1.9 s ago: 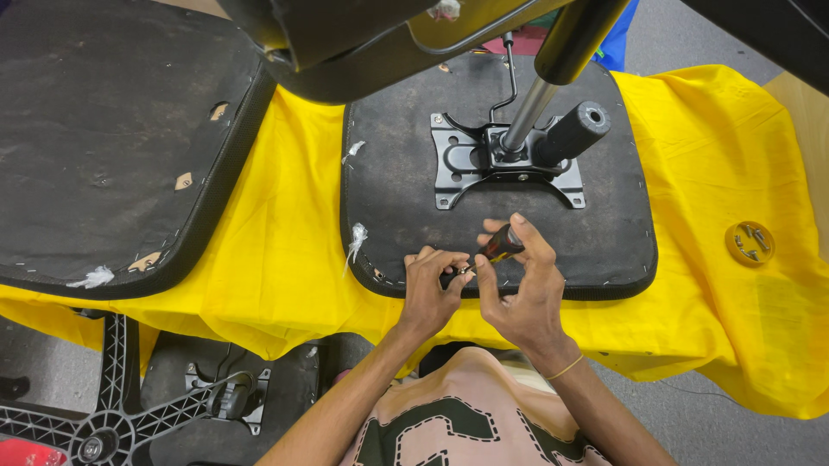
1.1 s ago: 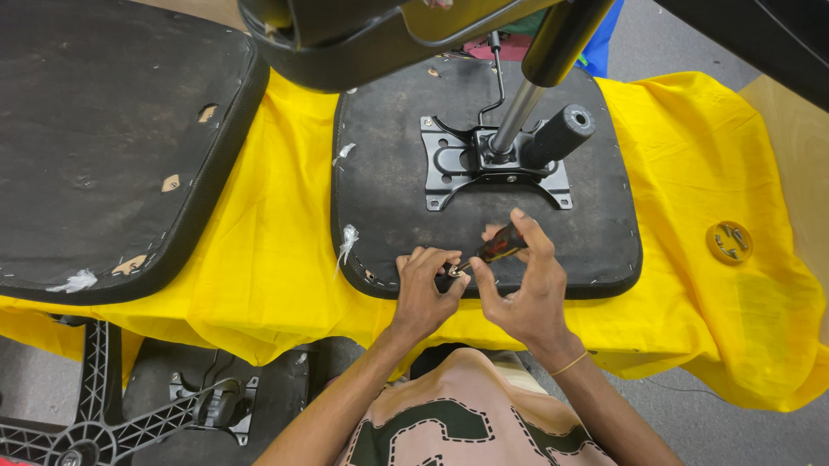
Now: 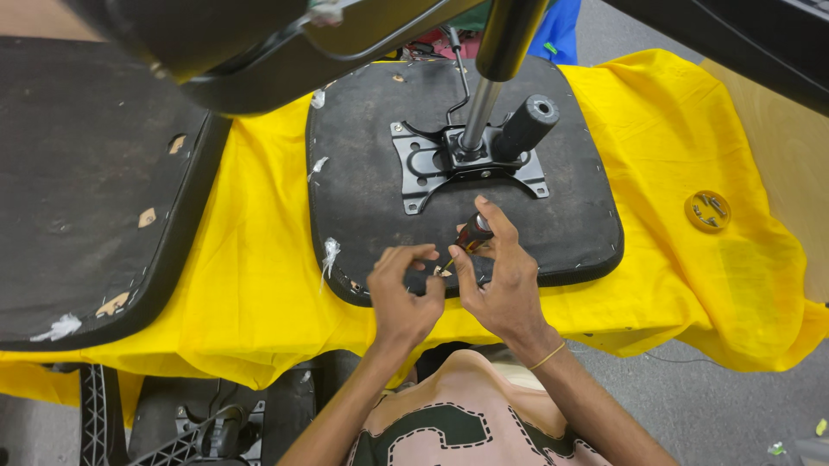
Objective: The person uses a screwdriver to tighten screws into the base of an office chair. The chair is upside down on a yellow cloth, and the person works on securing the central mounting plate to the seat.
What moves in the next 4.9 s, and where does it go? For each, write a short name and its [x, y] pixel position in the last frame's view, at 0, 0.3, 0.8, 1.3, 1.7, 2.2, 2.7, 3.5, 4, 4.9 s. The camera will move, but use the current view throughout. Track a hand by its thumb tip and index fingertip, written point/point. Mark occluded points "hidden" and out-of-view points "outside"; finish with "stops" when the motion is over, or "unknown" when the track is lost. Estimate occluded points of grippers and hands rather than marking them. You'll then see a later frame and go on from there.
left hand: [434, 276]/[435, 248] [452, 201]/[513, 120] [681, 20]/[753, 14] [678, 81]/[738, 78] [567, 162]/[672, 154] [440, 278]/[424, 250] [449, 278]/[446, 269] [450, 280]/[447, 267] [444, 275]/[445, 266] [448, 283]/[442, 270]
right hand: [454, 251]/[481, 200] [454, 256]/[475, 209] [449, 256]/[465, 216] [438, 257]/[443, 222] [444, 274]/[441, 247] [443, 255]/[483, 206] [453, 251]/[477, 206] [459, 262]/[468, 218] [448, 264]/[477, 220] [437, 264]/[472, 222]

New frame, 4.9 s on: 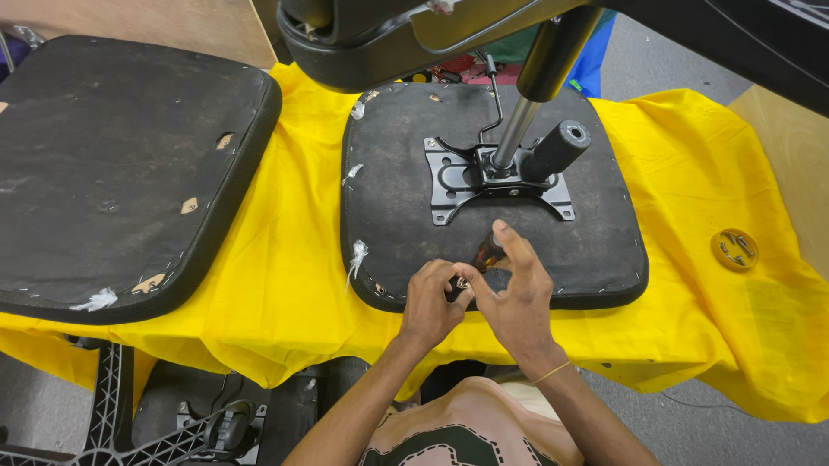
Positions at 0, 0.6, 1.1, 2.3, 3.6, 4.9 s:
black and red handled screwdriver: [487, 255] [480, 254] [473, 253] [470, 258] [467, 253] [479, 249]
right hand: [461, 267]/[500, 226] [460, 268]/[495, 228] [468, 268]/[485, 226] [460, 273]/[479, 234] [457, 263]/[474, 218] [462, 264]/[483, 216]

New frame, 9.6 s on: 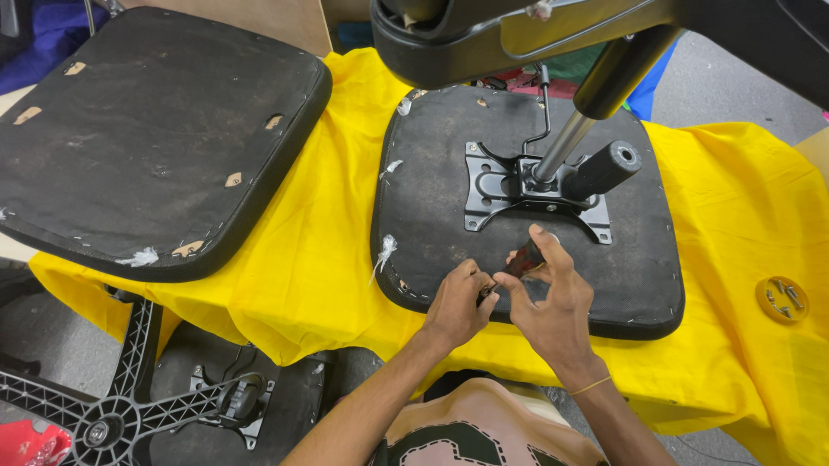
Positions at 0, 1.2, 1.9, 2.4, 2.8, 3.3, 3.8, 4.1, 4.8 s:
black and red handled screwdriver: [523, 260] [520, 262] [530, 268] [544, 268] [531, 269] [527, 264] [517, 261] [518, 259] [523, 256]
right hand: [502, 276]/[536, 230] [497, 271]/[527, 225] [518, 289]/[541, 239] [525, 288]/[551, 235] [516, 289]/[536, 235] [502, 283]/[535, 230] [498, 281]/[524, 231] [490, 278]/[520, 227] [506, 276]/[529, 222]

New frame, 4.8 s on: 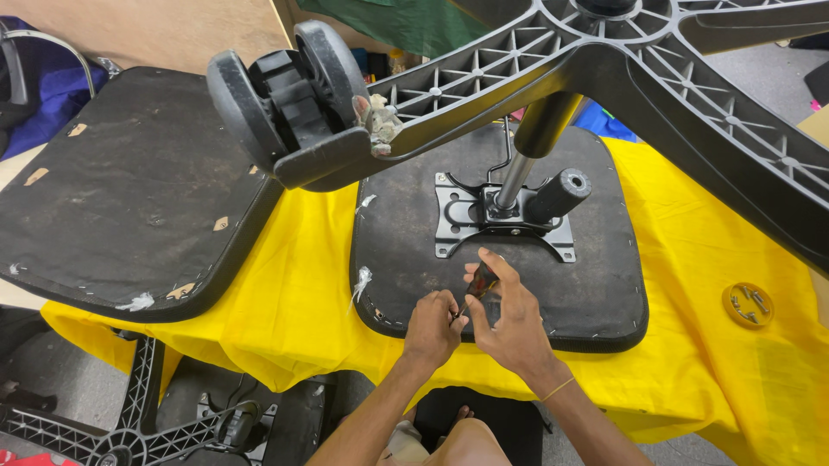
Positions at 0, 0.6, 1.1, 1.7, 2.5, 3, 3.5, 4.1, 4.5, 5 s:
right hand: [466, 301]/[481, 251] [458, 303]/[476, 258] [456, 303]/[474, 257] [465, 306]/[474, 260] [455, 303]/[469, 257] [453, 298]/[468, 256] [452, 295]/[464, 257] [454, 292]/[464, 261] [458, 285]/[469, 252] [453, 291]/[471, 249]

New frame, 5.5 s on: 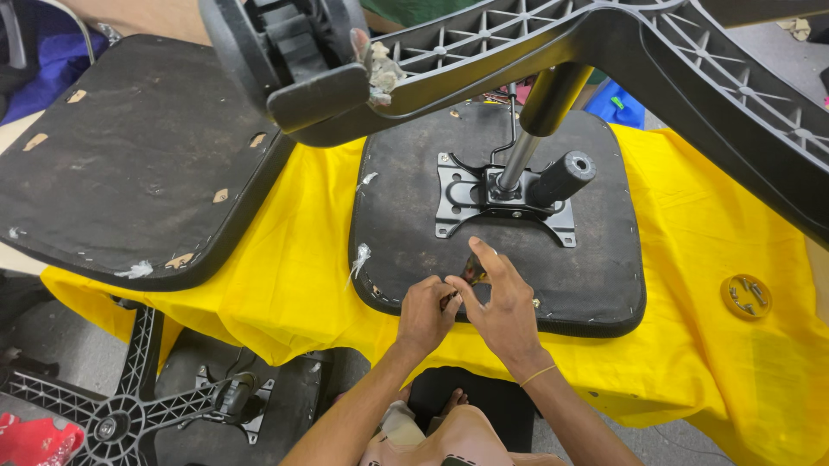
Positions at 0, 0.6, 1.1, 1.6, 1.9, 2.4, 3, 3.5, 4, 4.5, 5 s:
right hand: [453, 282]/[476, 240] [453, 281]/[484, 231] [450, 281]/[475, 233] [453, 283]/[476, 237] [455, 282]/[470, 235] [457, 275]/[473, 230] [453, 280]/[473, 241] [454, 278]/[480, 236] [452, 274]/[474, 241] [454, 286]/[476, 248] [453, 286]/[464, 255]

